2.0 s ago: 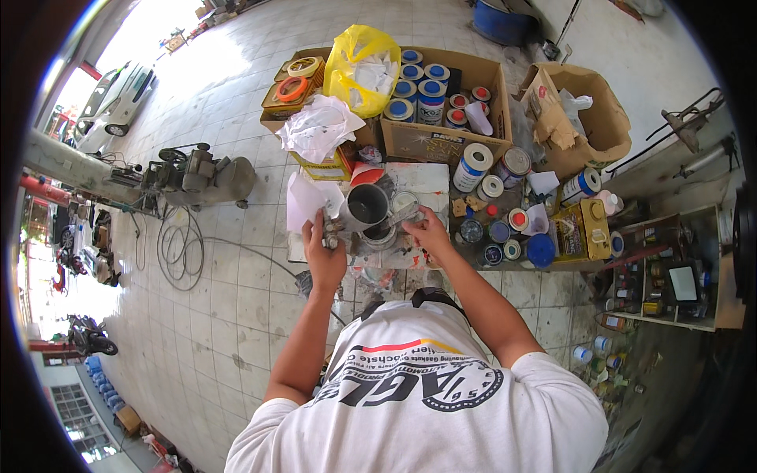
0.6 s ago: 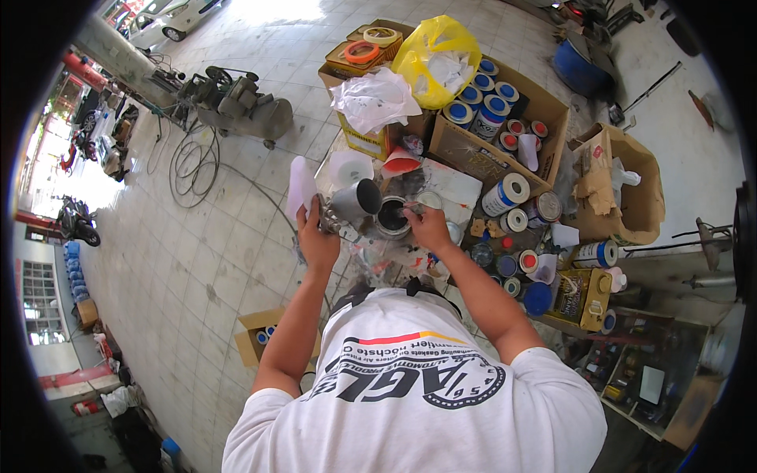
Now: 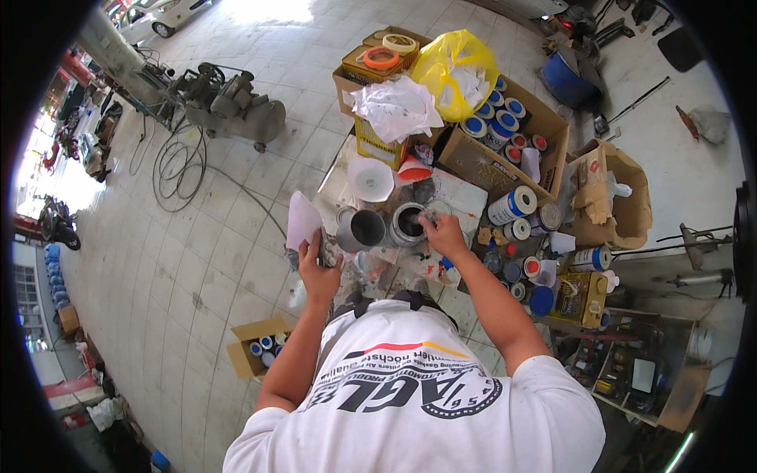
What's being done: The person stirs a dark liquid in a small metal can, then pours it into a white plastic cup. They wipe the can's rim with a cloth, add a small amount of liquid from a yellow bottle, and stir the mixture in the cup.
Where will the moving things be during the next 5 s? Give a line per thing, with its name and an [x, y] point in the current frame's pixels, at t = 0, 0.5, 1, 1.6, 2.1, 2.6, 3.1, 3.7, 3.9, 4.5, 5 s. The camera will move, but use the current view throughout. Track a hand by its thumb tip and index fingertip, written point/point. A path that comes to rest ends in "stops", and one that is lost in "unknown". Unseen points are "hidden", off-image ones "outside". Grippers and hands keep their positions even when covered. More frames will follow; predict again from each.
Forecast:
spray gun with metal cup: [354, 233] [352, 239] [353, 237] [356, 221] [379, 218] [399, 210] [370, 200] [337, 237] [345, 238] [352, 244] [358, 240]
white paper cone strainer: [303, 221] [303, 214] [307, 210] [312, 201] [367, 192] [398, 187] [324, 178] [290, 229] [300, 225] [308, 218] [306, 220]
left hand: [339, 258]/[319, 230] [328, 256]/[315, 227] [326, 253]/[319, 222] [340, 241]/[326, 212] [349, 228]/[360, 206] [368, 214]/[382, 202] [351, 223]/[340, 193] [325, 259]/[306, 239] [329, 260]/[314, 237] [333, 258]/[321, 234] [338, 258]/[325, 232]
right hand: [421, 218]/[429, 226] [421, 219]/[432, 222] [425, 223]/[433, 222] [421, 218]/[433, 222] [428, 215]/[438, 210] [429, 217]/[434, 216] [422, 216]/[430, 220] [420, 213]/[429, 216] [421, 216]/[433, 218] [426, 216]/[434, 216] [420, 220]/[429, 223]

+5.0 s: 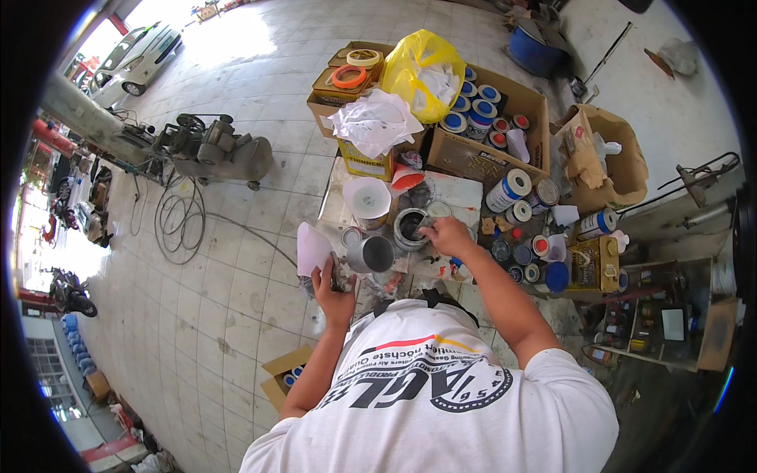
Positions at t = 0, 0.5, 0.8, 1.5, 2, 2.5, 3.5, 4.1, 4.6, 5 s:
spray gun with metal cup: [365, 257] [390, 223] [399, 221] [362, 211] [340, 257] [357, 261] [382, 272] [379, 288] [327, 291] [352, 262]
white paper cone strainer: [312, 248] [380, 197] [394, 196] [309, 202] [291, 260] [341, 222] [430, 250] [415, 267] [346, 263] [336, 263]
flat stirring stick: [427, 221] [430, 212] [431, 210] [430, 211] [430, 214] [439, 231] hidden [436, 229] stops
left hand: [351, 278]/[332, 256] [358, 230]/[370, 213] [371, 220]/[381, 210] [343, 236]/[329, 210] [331, 280]/[308, 263] [354, 282]/[349, 268] [372, 289]/[381, 273] [383, 292]/[382, 272] [336, 293]/[329, 273] [327, 293]/[322, 274]
right hand: [422, 225]/[431, 226] [429, 210]/[437, 215] [425, 209]/[432, 209] [420, 214]/[430, 217] [425, 215]/[436, 220] [422, 235]/[425, 250] [446, 246]/[451, 210] [393, 313]/[398, 280] [412, 262]/[435, 226] [409, 239]/[436, 208]

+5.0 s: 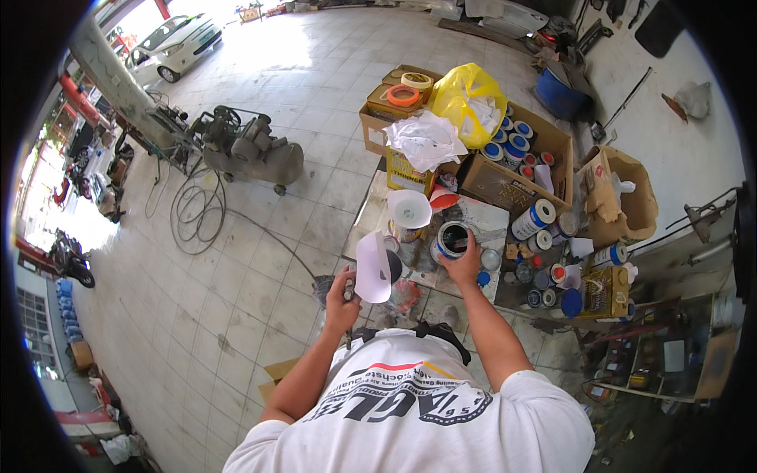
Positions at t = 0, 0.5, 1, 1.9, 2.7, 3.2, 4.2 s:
spray gun with metal cup: [388, 268] [385, 278] [419, 258] [373, 268] [355, 357] [364, 370] [355, 363]
white paper cone strainer: [373, 267] [415, 266] [452, 258] [388, 305] [388, 305] [388, 298] [392, 327]
open blue and white paint can: [452, 241] [482, 199] [482, 199] [504, 218] stops
flat stirring stick: [475, 242] [535, 184] [536, 177] [527, 218] hidden hidden hidden
left hand: [360, 296]/[357, 276] [386, 284]/[388, 269] [403, 272]/[405, 259] [366, 282]/[356, 266] [357, 365]/[350, 364] [361, 371]/[351, 374] [358, 375]/[352, 374]
right hand: [441, 255]/[469, 227] [478, 234]/[499, 173] [482, 235]/[499, 167] [492, 229]/[523, 211] [408, 333]/[409, 321] [376, 296]/[383, 288] [366, 319]/[369, 312]

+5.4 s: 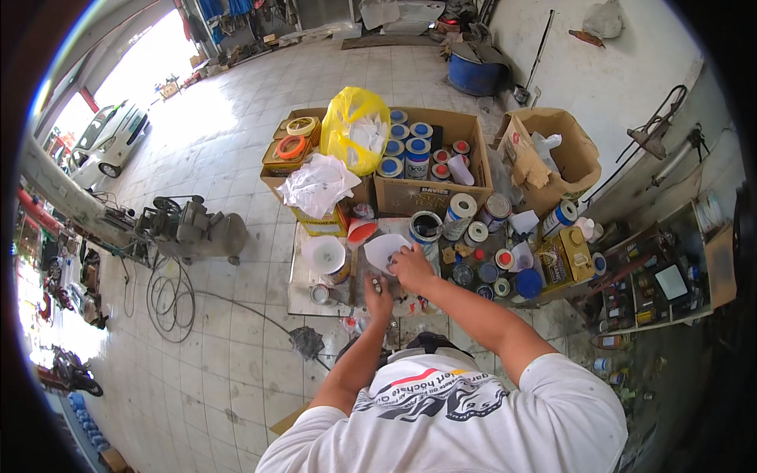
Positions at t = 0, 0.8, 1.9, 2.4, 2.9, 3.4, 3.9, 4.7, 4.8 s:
spray gun with metal cup: [378, 281] [391, 286] [397, 283] stops
white paper cone strainer: [386, 251] [401, 267] [407, 262] [415, 258] [417, 259] [416, 257] [413, 260] stops
open blue and white paint can: [426, 229] [426, 229] [425, 215] [421, 211] [417, 210] [413, 208] [410, 211] [426, 225] [427, 224]
flat stirring stick: [447, 225] [447, 225] hidden [414, 235] [407, 243] [405, 244] [403, 248] [431, 216] [433, 216]
left hand: [385, 278]/[377, 275] [392, 282]/[392, 269] [391, 277]/[388, 265] [394, 275]/[390, 253] [398, 272]/[384, 240] stops
right hand: [399, 273]/[395, 271] [419, 273]/[413, 258] [424, 242]/[412, 209] [422, 236]/[400, 222] [418, 240]/[395, 225] [416, 239]/[393, 226] [415, 241]/[389, 232] [431, 246]/[415, 213] [435, 245]/[417, 213]

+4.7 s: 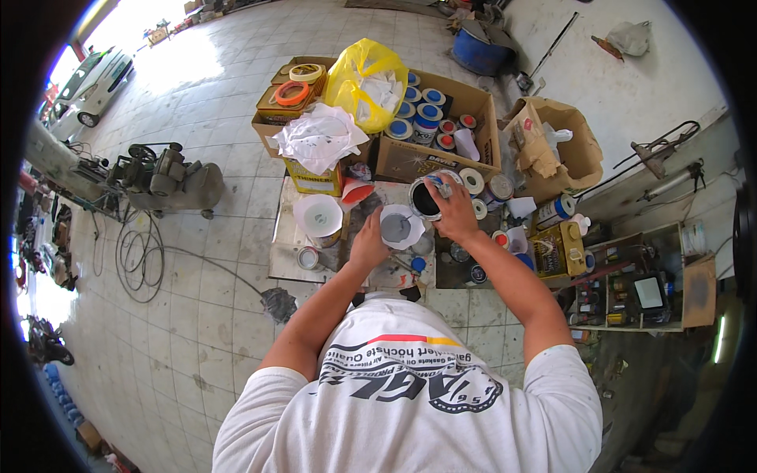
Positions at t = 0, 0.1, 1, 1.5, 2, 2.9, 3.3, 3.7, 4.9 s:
spray gun with metal cup: [399, 254] [398, 255] [400, 256] [405, 252] [402, 248] [401, 223] [394, 222] [391, 205] [391, 205]
white paper cone strainer: [400, 227] [400, 227] [396, 231] [398, 226] [402, 222] [409, 189] [401, 193] [406, 187] [406, 187]
open blue and white paint can: [434, 195] [436, 195] [415, 188] [416, 189] [425, 177] stops
yellow thinner tin: [316, 179] [316, 179] [316, 179] [316, 179] [316, 179] [316, 179] [316, 179] [316, 179] [293, 108]
crumpled white cloth: [319, 137] [319, 137] [319, 137] [319, 137] [319, 137] [319, 137] [319, 137] [304, 116] [235, 216]
left hand: [393, 244]/[378, 206] [393, 244]/[379, 206] [389, 246]/[372, 211] [392, 244]/[376, 207] [394, 239]/[379, 202] [403, 208]/[388, 169] [345, 193]/[335, 160] [278, 132]/[279, 119] [214, 215]/[220, 212]
right hand: [433, 218]/[425, 181] [437, 217]/[426, 181] [403, 208]/[426, 170] [411, 209]/[428, 177] [406, 249]/[405, 233] [400, 236]/[400, 229] [407, 243]/[412, 231] [352, 210]/[358, 186] [300, 143]/[349, 99]

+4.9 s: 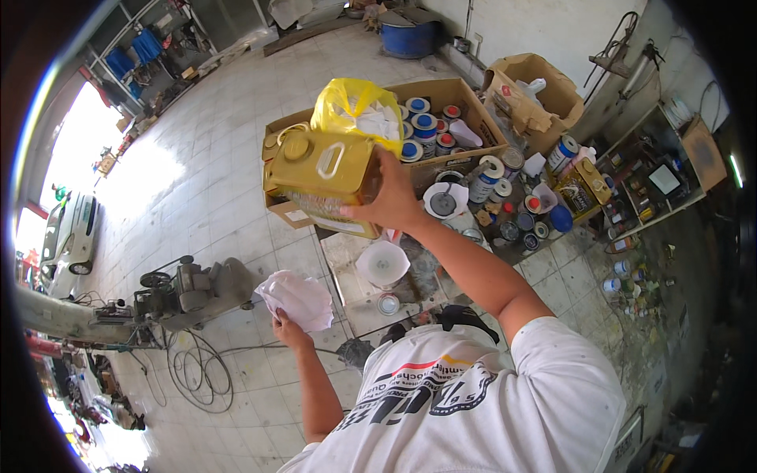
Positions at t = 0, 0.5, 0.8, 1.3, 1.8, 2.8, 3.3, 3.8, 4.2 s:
yellow thinner tin: [322, 177] [495, 210] [509, 220] [511, 228] [513, 228] [519, 238] [504, 222] [340, 185] [355, 218]
crumpled white cloth: [297, 299] [291, 292] [294, 285] [305, 289] [306, 285] [310, 281] [292, 261] [257, 153] [331, 199]
left hand: [277, 308]/[280, 302] [274, 303]/[274, 297] [277, 296]/[280, 290] [288, 298]/[292, 294] [289, 295]/[294, 292] [292, 288]/[296, 284] [269, 267]/[275, 263] [255, 181]/[249, 170] [347, 214]/[342, 202]
right hand: [350, 208]/[374, 147] [492, 215]/[530, 166] [499, 222]/[533, 177] [496, 231]/[518, 181] [502, 232]/[523, 180] [511, 240]/[539, 188] [507, 228]/[541, 181] [356, 207]/[364, 144] [349, 234]/[352, 194]

